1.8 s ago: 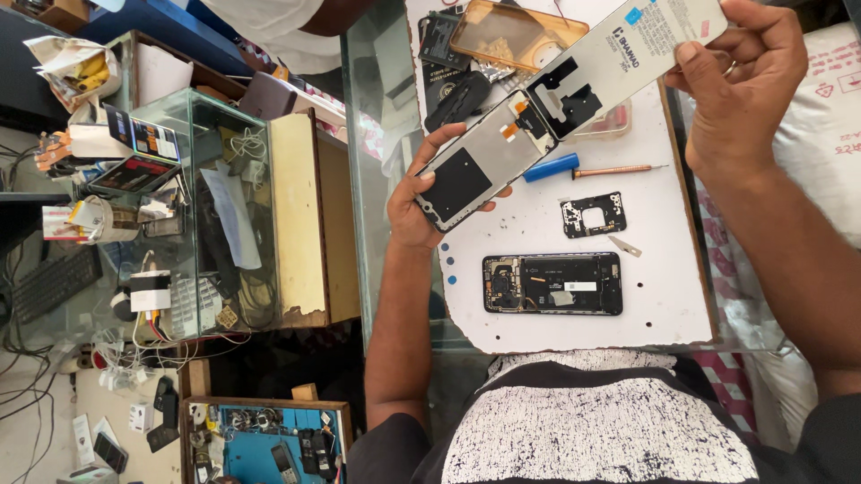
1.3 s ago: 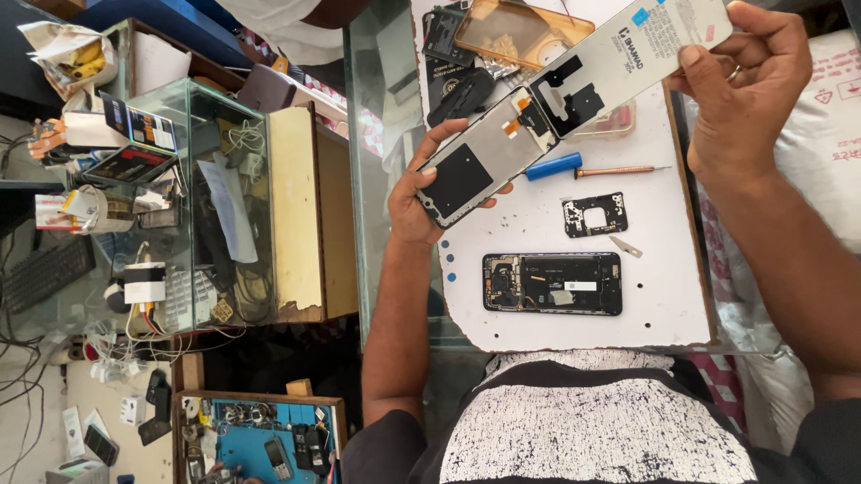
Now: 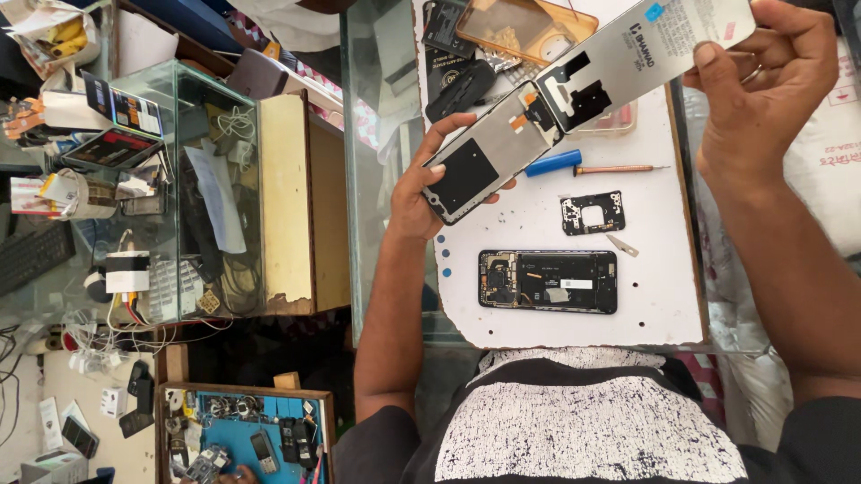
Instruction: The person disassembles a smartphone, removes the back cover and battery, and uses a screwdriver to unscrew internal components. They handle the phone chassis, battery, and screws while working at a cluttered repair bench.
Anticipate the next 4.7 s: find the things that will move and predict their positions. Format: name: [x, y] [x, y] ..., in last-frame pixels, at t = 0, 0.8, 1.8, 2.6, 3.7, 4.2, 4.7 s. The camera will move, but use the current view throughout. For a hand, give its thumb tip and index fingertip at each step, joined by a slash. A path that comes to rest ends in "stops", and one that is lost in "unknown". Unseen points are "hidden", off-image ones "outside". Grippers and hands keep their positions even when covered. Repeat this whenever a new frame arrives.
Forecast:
phone display panel with black front and printed silver back: [643, 51] [643, 62] [510, 156] [467, 152] [394, 170] [362, 227] [372, 229]
copper-colored precision screwdriver: [618, 168] [618, 168] [618, 168] [618, 168] [618, 168] [603, 150] [619, 153]
left hand: [440, 171]/[470, 112] [450, 173]/[477, 115] [414, 146]/[488, 120] [360, 153]/[448, 114] [360, 189]/[351, 173] [342, 253]/[336, 239] [386, 268]/[343, 245]
right hand: [708, 58]/[750, 30] [684, 103]/[739, 70] [513, 214]/[503, 209] [654, 468]/[639, 467] [566, 217]/[564, 198] [590, 178]/[594, 171] [613, 167]/[623, 164]

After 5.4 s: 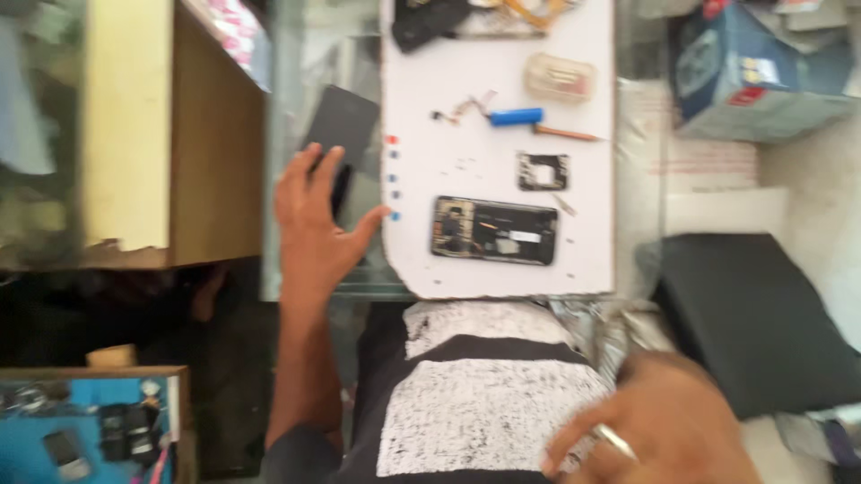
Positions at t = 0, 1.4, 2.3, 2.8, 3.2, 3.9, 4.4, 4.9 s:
phone display panel with black front and printed silver back: [336, 145] [300, 156] stops
copper-colored precision screwdriver: hidden [574, 210] [550, 227] [545, 233] [549, 218] [536, 227] [533, 220] [526, 218]
left hand: [386, 209]/[337, 148] [471, 264]/[467, 200] [472, 260]/[464, 189] [473, 265]/[440, 167] [555, 389]/[564, 277] [520, 261]/[519, 215] [522, 268]/[519, 219] [523, 271]/[519, 211]
right hand: [543, 325]/[554, 280] [555, 216]/[613, 176] [527, 231]/[570, 207] [522, 234]/[559, 218] [525, 226]/[561, 215] [532, 235]/[553, 218] stops

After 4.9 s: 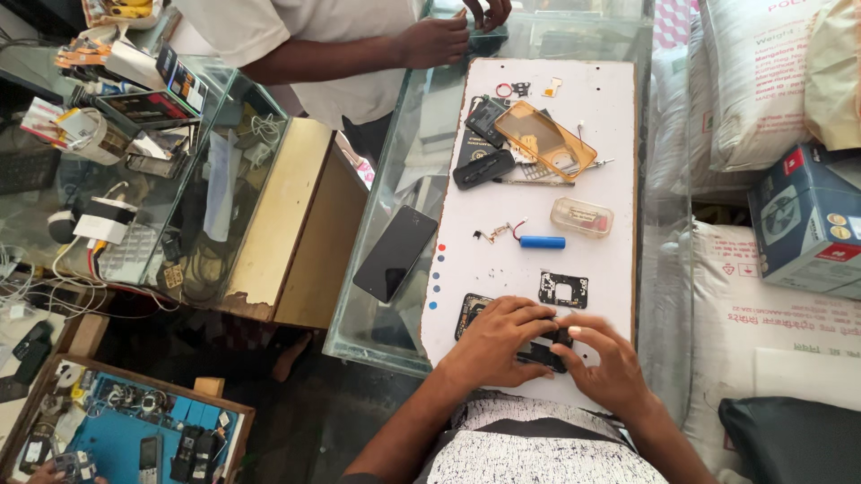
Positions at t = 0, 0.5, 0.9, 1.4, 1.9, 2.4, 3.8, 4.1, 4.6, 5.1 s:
copper-colored precision screwdriver: [566, 335] [572, 331] [570, 335] [583, 331] [626, 326] [609, 338] [583, 337] [584, 342] [585, 345] [581, 330]
left hand: [550, 376]/[554, 322] [545, 370]/[549, 320] [552, 363]/[543, 325] [549, 354]/[547, 329] [537, 312]/[531, 311] [525, 296]/[525, 290] [529, 395]/[503, 302] stops
right hand: [558, 349]/[578, 328] [566, 342]/[584, 326] [562, 343]/[581, 327] [572, 336]/[597, 326] [610, 332]/[650, 327] [598, 341]/[631, 330] [570, 341]/[596, 331] [571, 344]/[594, 337] [573, 341]/[595, 338] [574, 349]/[598, 329]

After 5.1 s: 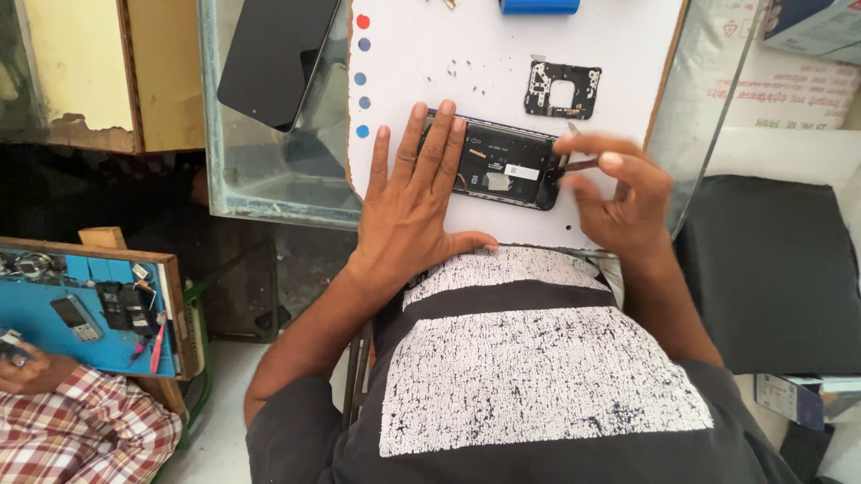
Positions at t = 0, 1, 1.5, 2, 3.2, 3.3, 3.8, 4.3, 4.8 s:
copper-colored precision screwdriver: [583, 164] [603, 176] [606, 163] [626, 170] [569, 187] [562, 191] [566, 194] [583, 204] [587, 212]
left hand: [501, 257]/[455, 121] [506, 251]/[470, 122] [553, 218]/[563, 145] [555, 163]/[547, 158] [507, 225]/[504, 155] [508, 228]/[507, 162] [518, 232]/[516, 161] [526, 236]/[523, 167] [543, 239]/[523, 172]
right hand: [567, 190]/[613, 163] [583, 182]/[627, 166] [591, 174]/[641, 158] [609, 174]/[679, 171] [542, 185]/[555, 185] [542, 187]/[554, 189] [549, 214]/[576, 196] [565, 212]/[600, 195] [561, 225]/[599, 208]

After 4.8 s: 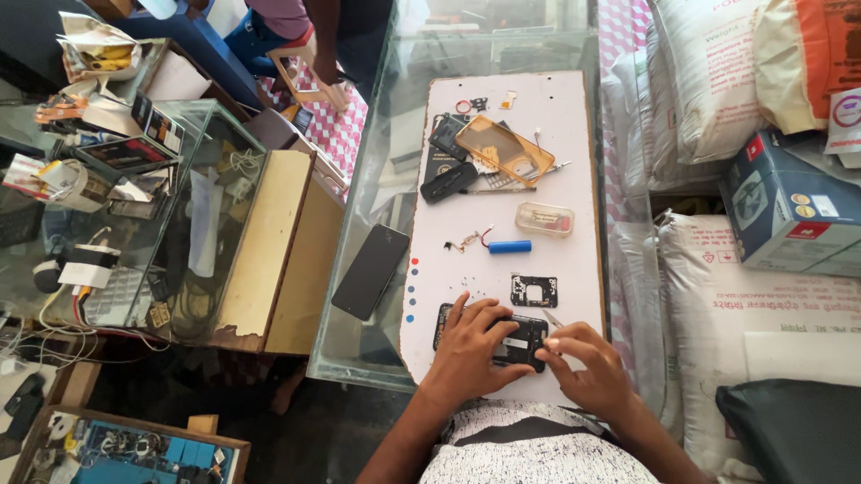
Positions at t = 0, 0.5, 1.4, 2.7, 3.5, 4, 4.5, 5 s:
copper-colored precision screwdriver: [549, 344] [541, 344] [537, 341] [569, 355] [569, 344] [566, 338] [548, 351] [545, 359]
left hand: [532, 373]/[513, 325] [532, 373]/[516, 325] [526, 363]/[509, 319] [503, 337]/[494, 327] [477, 297]/[476, 290] [500, 346]/[501, 301] [504, 359]/[506, 310] [503, 360]/[503, 311]
right hand: [538, 357]/[551, 337] [538, 361]/[546, 340] [534, 346]/[540, 328] [563, 359]/[591, 346] [568, 347]/[593, 331] [560, 347]/[590, 336] [541, 359]/[561, 338] [535, 364]/[547, 352]

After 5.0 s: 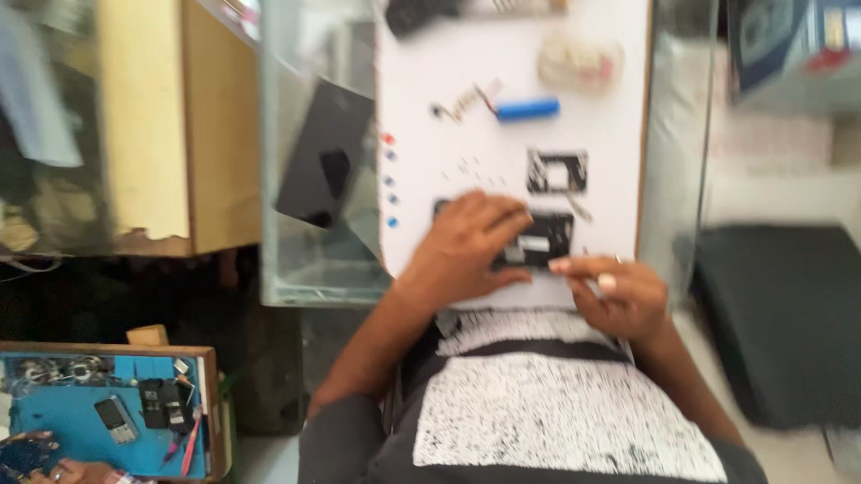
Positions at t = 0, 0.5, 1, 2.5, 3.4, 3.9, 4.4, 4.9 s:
copper-colored precision screwdriver: [584, 277] [586, 298] [585, 292] [571, 283] [584, 280] [584, 283] [573, 300] [572, 289]
left hand: [524, 279]/[525, 216] [521, 292]/[524, 232] [528, 295]/[530, 232] [524, 289]/[531, 225] stops
right hand: [565, 279]/[594, 272] [562, 293]/[589, 309] [566, 290]/[575, 298] [559, 291]/[571, 294] [571, 285]/[609, 273] [570, 284]/[606, 270] [554, 295]/[579, 299] [564, 289]/[595, 288]

